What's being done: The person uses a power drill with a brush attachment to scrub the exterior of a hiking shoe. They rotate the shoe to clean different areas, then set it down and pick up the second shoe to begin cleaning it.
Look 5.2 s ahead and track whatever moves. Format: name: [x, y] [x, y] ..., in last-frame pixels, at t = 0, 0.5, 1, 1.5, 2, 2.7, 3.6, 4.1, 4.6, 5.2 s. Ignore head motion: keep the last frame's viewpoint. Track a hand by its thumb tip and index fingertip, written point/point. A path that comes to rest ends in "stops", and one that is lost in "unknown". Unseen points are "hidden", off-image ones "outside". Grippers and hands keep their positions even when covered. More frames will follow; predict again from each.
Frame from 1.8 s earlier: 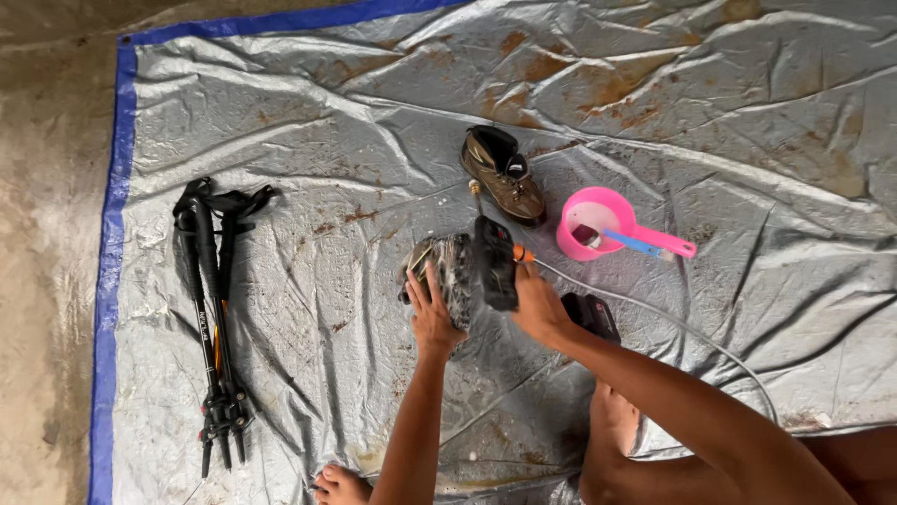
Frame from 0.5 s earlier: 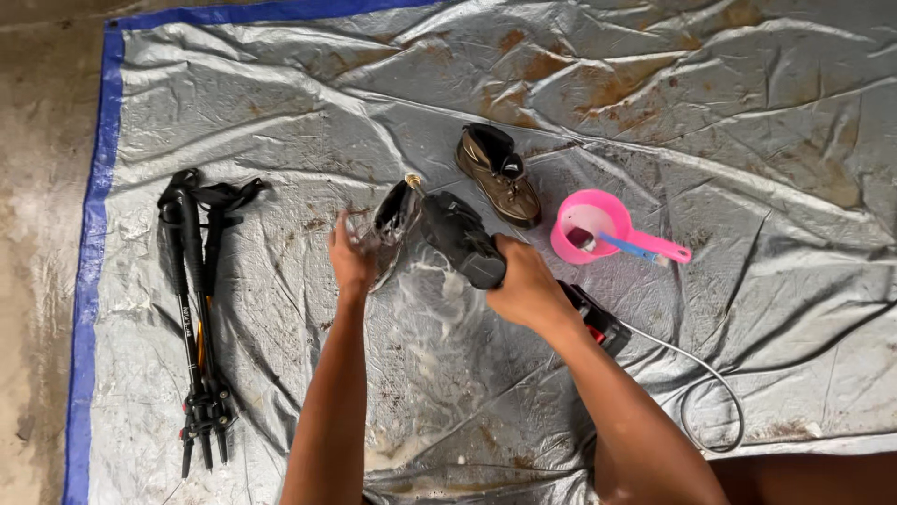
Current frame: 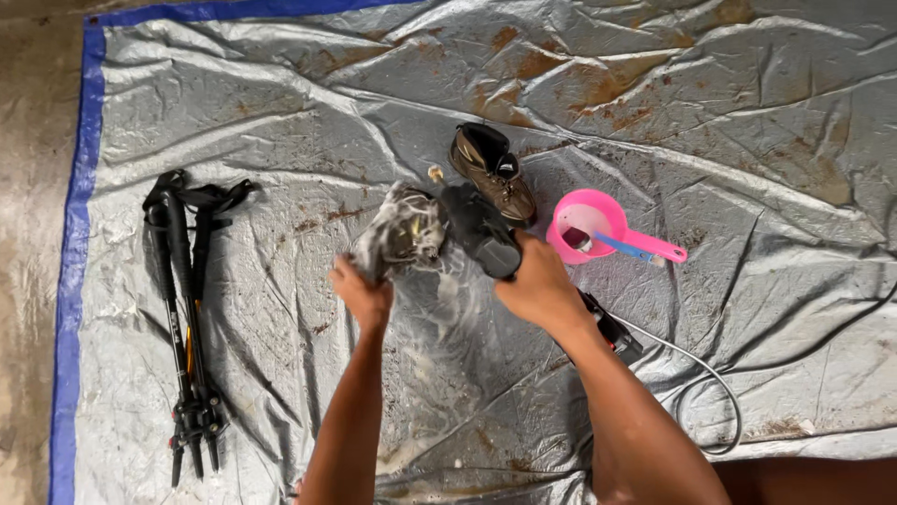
brown hiking shoe: [399, 231] [415, 226] [420, 222] [426, 220] [424, 227] [415, 223] stops
black cordless drill-style washer gun: [485, 234] [462, 261] [457, 272] [461, 276] [478, 257] [480, 264] [498, 267] [503, 267] [505, 260] [494, 259]
left hand: [385, 282]/[353, 256] [427, 289]/[387, 237] [437, 291]/[401, 236] [431, 298]/[395, 254] [420, 293]/[403, 233] [425, 284]/[399, 225] [425, 288]/[406, 221] [425, 288]/[406, 222] [425, 289]/[406, 222] [406, 283]/[388, 225]
right hand: [504, 277]/[504, 262] [492, 293]/[483, 279] [496, 307]/[484, 278] [503, 312]/[487, 288] [514, 298]/[506, 284] [513, 301]/[505, 288] [533, 309]/[524, 289] [536, 305]/[529, 283] [540, 299]/[530, 282] [530, 297]/[516, 279]

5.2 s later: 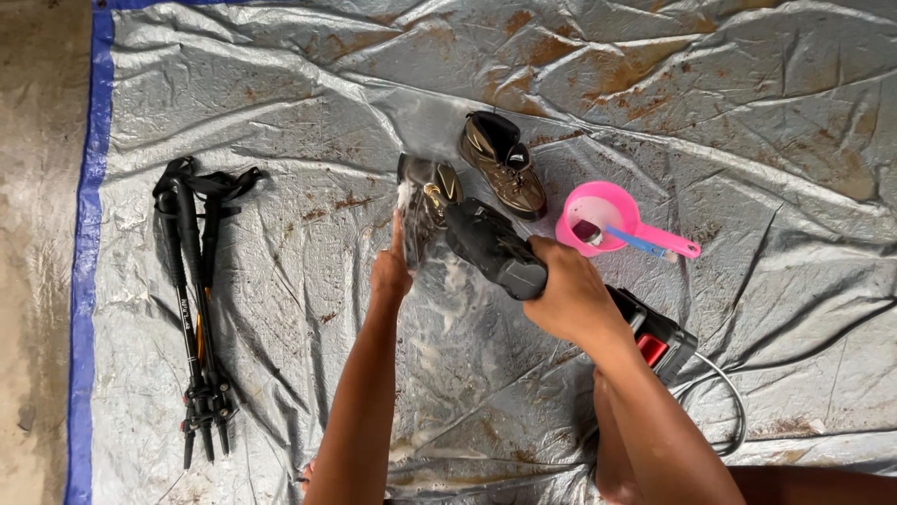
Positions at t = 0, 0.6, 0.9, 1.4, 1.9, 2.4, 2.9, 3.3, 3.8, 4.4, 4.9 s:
black cordless drill-style washer gun: [503, 251] [488, 268] [486, 272] [492, 281] [498, 267] [507, 253] [515, 269] [516, 277] [523, 264] [512, 251] [492, 243]
right hand: [539, 290]/[524, 272] [534, 305]/[516, 286] [534, 312]/[512, 288] [545, 326]/[517, 296] [547, 308]/[523, 285] [546, 294]/[536, 276] [559, 318]/[542, 287] [557, 317]/[542, 293] [555, 297]/[551, 284] [556, 293]/[540, 276] [527, 283]/[514, 269]

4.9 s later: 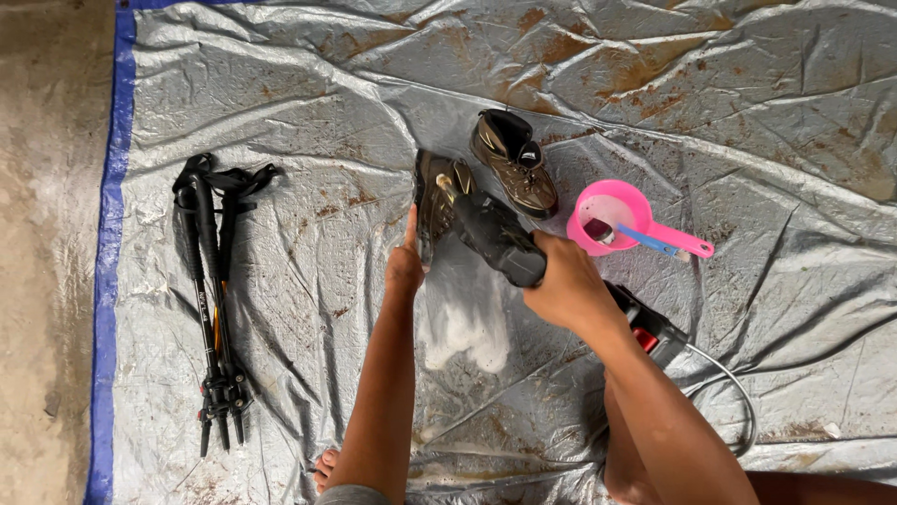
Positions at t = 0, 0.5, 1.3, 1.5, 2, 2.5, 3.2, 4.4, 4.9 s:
brown hiking shoe: [437, 201] [436, 198] [403, 236] [394, 234] [406, 233] [408, 229] [408, 230] [405, 212] [408, 212]
black cordless drill-style washer gun: [505, 241] [514, 243] [519, 238] [513, 243] [506, 263] [495, 253] [495, 257] [510, 277] [521, 283]
left hand: [430, 268]/[410, 204] [396, 255]/[420, 199] [435, 267]/[410, 226] [417, 250]/[393, 222] [454, 259]/[414, 225] [454, 261]/[413, 226] [453, 262]/[413, 224] [442, 260]/[413, 214] [445, 264]/[411, 214]
right hand: [539, 282]/[526, 268] [550, 287]/[537, 271] [549, 282]/[541, 263] [544, 289]/[536, 270] [547, 301]/[532, 282] [542, 295]/[523, 274] [539, 298]/[523, 275] [559, 319]/[532, 279] [572, 328]/[546, 288]

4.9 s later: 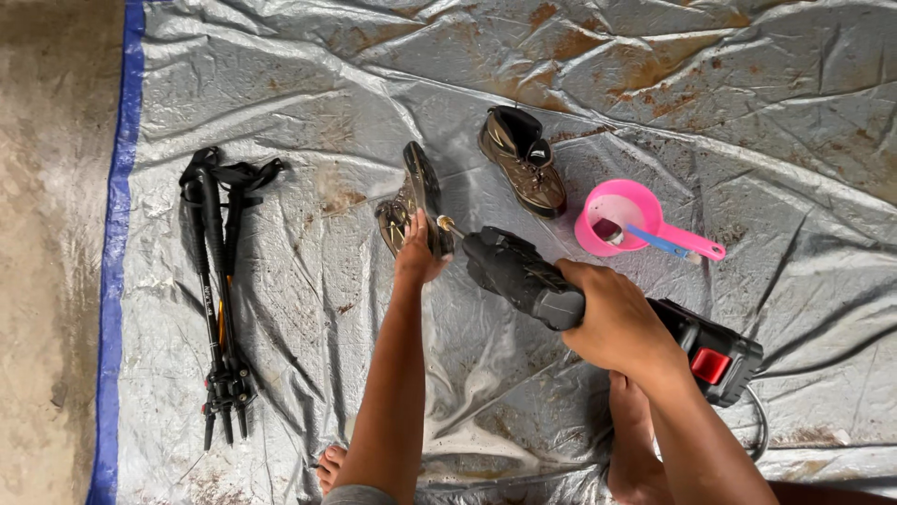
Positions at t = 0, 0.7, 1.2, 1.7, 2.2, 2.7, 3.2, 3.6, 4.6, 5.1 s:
brown hiking shoe: [415, 206] [415, 205] [416, 204] [414, 206] [418, 202] [418, 203] [417, 203] [412, 202] [415, 203] [424, 238]
black cordless drill-style washer gun: [530, 279] [534, 288] [538, 275] [504, 244] [486, 277] [467, 297] [484, 283] [480, 276] [491, 265] [502, 255]
left hand: [452, 259]/[418, 209] [430, 273]/[420, 209] [431, 271]/[420, 210] [451, 269]/[421, 208] [429, 247]/[429, 213] [438, 231]/[429, 203] [446, 268]/[425, 206] [444, 266]/[421, 206] [446, 249]/[421, 205] [478, 274]/[442, 242]
right hand: [581, 326]/[555, 285] [590, 332]/[555, 278] [587, 317]/[556, 272] [538, 288]/[530, 269] [496, 322]/[501, 297] [474, 345]/[482, 321] [487, 309]/[498, 300] [498, 301]/[501, 297] [516, 299]/[509, 289] [520, 294]/[522, 277]

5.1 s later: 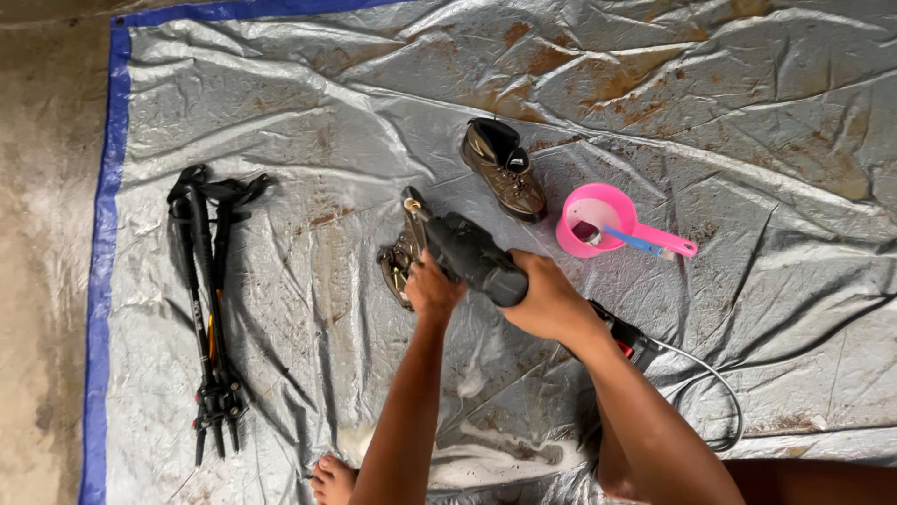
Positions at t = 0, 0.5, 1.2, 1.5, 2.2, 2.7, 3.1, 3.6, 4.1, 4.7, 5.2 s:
brown hiking shoe: [409, 250] [428, 234] [444, 258] [423, 243] [430, 248] [423, 248] [429, 249] [431, 248] [429, 238] [436, 245] [435, 246]
black cordless drill-style washer gun: [482, 261] [493, 253] [496, 256] [491, 268] [489, 262] [486, 276] [495, 276] [505, 279] [498, 285] [511, 264] [496, 255]
left hand: [463, 283]/[427, 253] [436, 246]/[422, 235] [452, 285]/[408, 262] [440, 270]/[406, 238] [434, 295]/[412, 247] stops
right hand: [500, 297]/[502, 282] [504, 289]/[511, 278] [515, 298]/[519, 282] [515, 302]/[511, 290] [517, 298]/[512, 286] [525, 310]/[512, 298] [538, 316]/[524, 294] [549, 318]/[532, 290] [549, 325]/[526, 297] [539, 298]/[537, 279] [528, 294]/[521, 271]

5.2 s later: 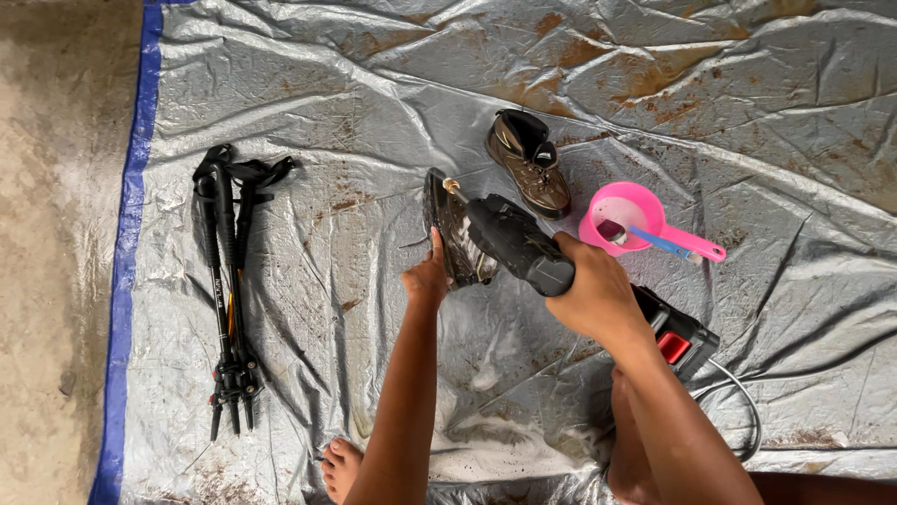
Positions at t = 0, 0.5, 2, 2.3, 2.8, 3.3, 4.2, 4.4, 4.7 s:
brown hiking shoe: [455, 236] [454, 237] [438, 217] [429, 218] [426, 221] [427, 221] [427, 217] stops
black cordless drill-style washer gun: [524, 247] [529, 252] [545, 236] [526, 255] [515, 263] [518, 256] [518, 263] [515, 267] [515, 271]
left hand: [451, 282]/[433, 232] [451, 282]/[433, 233] [456, 242]/[419, 228] [465, 274]/[427, 240] [467, 273]/[434, 242] [469, 276]/[436, 245] [459, 275]/[431, 246] stops
right hand: [555, 288]/[549, 264] [558, 293]/[554, 267] [584, 284]/[571, 255] [567, 296]/[550, 268] [560, 303]/[544, 275] [561, 293]/[543, 265] [564, 303]/[541, 271] [561, 305]/[539, 277] [565, 312]/[536, 273]

